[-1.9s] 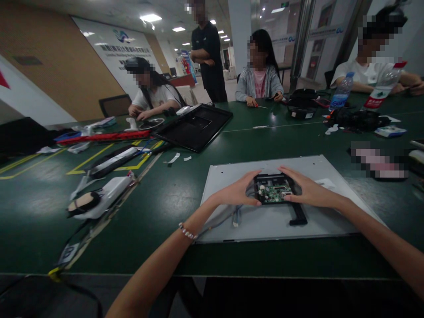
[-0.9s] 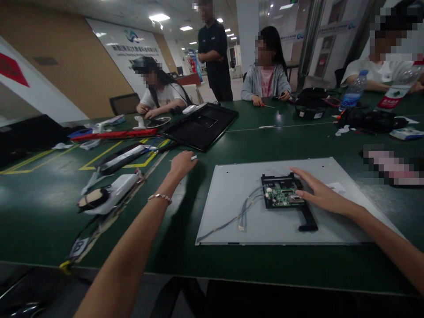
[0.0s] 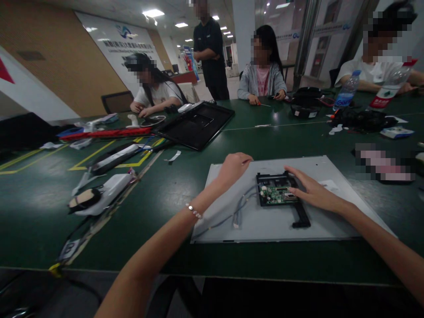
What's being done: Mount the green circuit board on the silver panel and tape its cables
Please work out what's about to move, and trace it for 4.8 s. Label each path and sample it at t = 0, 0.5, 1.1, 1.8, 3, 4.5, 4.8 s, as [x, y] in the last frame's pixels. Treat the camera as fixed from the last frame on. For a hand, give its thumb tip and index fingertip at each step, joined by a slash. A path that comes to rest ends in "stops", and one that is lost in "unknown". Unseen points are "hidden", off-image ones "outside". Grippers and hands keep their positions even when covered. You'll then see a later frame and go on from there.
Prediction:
short white tape strip: [252, 161] [283, 170] [282, 173] [278, 174] stops
long white tape strip: [174, 156] [174, 156] [174, 156] [174, 156] [173, 157] [235, 199] [235, 198]
gray cable bundle: [239, 206] [239, 206] [239, 206] [239, 206] [239, 206] [236, 214] [236, 214]
left hand: [249, 162]/[253, 163] [276, 173]/[276, 176] [277, 177]/[277, 178] [238, 162]/[242, 155] [165, 164]/[168, 160] [228, 205]/[233, 198] [231, 216]/[231, 205]
right hand: [290, 189]/[284, 166] [289, 190]/[285, 165] [290, 190]/[285, 166] [294, 184]/[290, 163] [293, 183]/[289, 163] [247, 201]/[237, 196] [250, 205]/[235, 199]

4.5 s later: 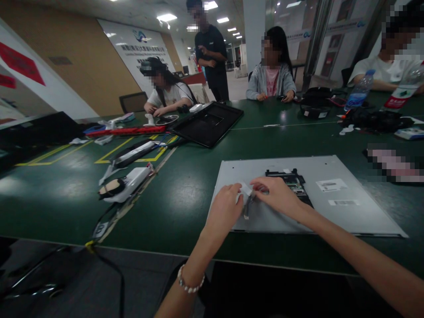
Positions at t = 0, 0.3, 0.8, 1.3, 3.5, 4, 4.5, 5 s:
long white tape strip: [246, 189] [245, 189] [251, 187] [251, 196] [255, 198] stops
left hand: [239, 195]/[243, 189] [241, 206]/[241, 196] [248, 216]/[251, 202] [246, 210]/[248, 194] unknown
right hand: [257, 192]/[247, 188] [259, 197]/[245, 190] [263, 190]/[256, 191] [264, 207]/[259, 207] [296, 267]/[270, 268] [264, 271]/[239, 270] [316, 224]/[297, 216] [339, 200]/[339, 182]

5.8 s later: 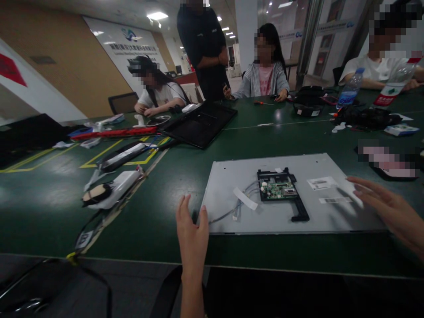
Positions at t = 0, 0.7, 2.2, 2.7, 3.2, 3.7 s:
silver panel: [283, 193] [236, 194] [199, 189] stops
green circuit board in black bracket: [277, 187] [277, 187] [277, 187] [193, 184] [188, 174] [186, 171]
left hand: [204, 208]/[192, 195] [191, 213]/[170, 203] [203, 210]/[192, 195] [202, 208]/[188, 190] [200, 188]/[192, 172] [197, 182]/[189, 168]
right hand: [355, 193]/[349, 181] [295, 223]/[288, 200] [234, 226]/[230, 199] stops

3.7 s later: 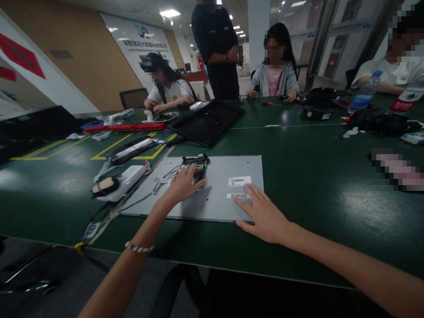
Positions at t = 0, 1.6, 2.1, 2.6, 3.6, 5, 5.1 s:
long white tape strip: [160, 181] [164, 182] [166, 153] hidden hidden [190, 149] [190, 149]
left hand: [203, 180]/[195, 165] [175, 184]/[172, 180] [171, 152]/[168, 153] unknown

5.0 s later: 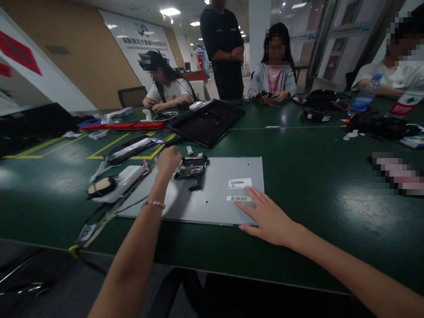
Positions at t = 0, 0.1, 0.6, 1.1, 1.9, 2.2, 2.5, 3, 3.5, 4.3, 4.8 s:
silver panel: [205, 188] [205, 188] [206, 190] [225, 193] [240, 194] [252, 196] [265, 197] [275, 197] [286, 198] stops
green circuit board in black bracket: [191, 169] [191, 169] [191, 169] [191, 169] [191, 169] [191, 169] [191, 169] [191, 169] [191, 169] [191, 169] [270, 179]
left hand: [178, 154]/[177, 148] [171, 159]/[167, 153] [160, 168]/[157, 166] [166, 165]/[167, 164] [181, 162]/[183, 161] [187, 162]/[190, 161] [195, 162]/[200, 161] [204, 162]/[207, 160] [214, 165]/[214, 162] [239, 178]/[238, 155] [258, 195]/[264, 161]
right hand: [240, 230]/[236, 202] [242, 231]/[237, 203] [259, 191]/[258, 174] [289, 162]/[288, 156] [305, 159]/[302, 154] [309, 158]/[307, 152] [312, 159]/[311, 153] [319, 158]/[321, 151] [320, 163]/[326, 152] [314, 170]/[318, 161] [314, 169]/[318, 161]

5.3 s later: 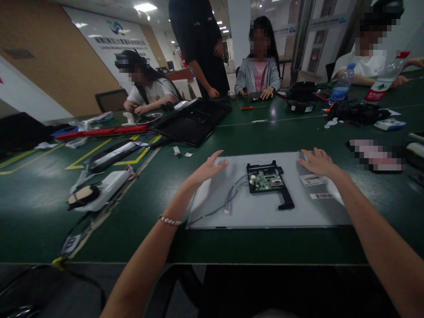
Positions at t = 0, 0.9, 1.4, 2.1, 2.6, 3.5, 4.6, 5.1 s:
left hand: [228, 164]/[224, 151] [212, 159]/[211, 154] [212, 163]/[210, 155] [217, 168]/[214, 161] [217, 168]/[215, 161] [216, 170]/[216, 161] [217, 169]/[216, 162] [200, 161]/[200, 154]
right hand: [297, 159]/[301, 151] [299, 159]/[302, 151] [300, 159]/[303, 151] [299, 160]/[302, 152] [279, 182]/[270, 156] [277, 191]/[271, 158] [278, 193]/[271, 161] [283, 177]/[279, 153]

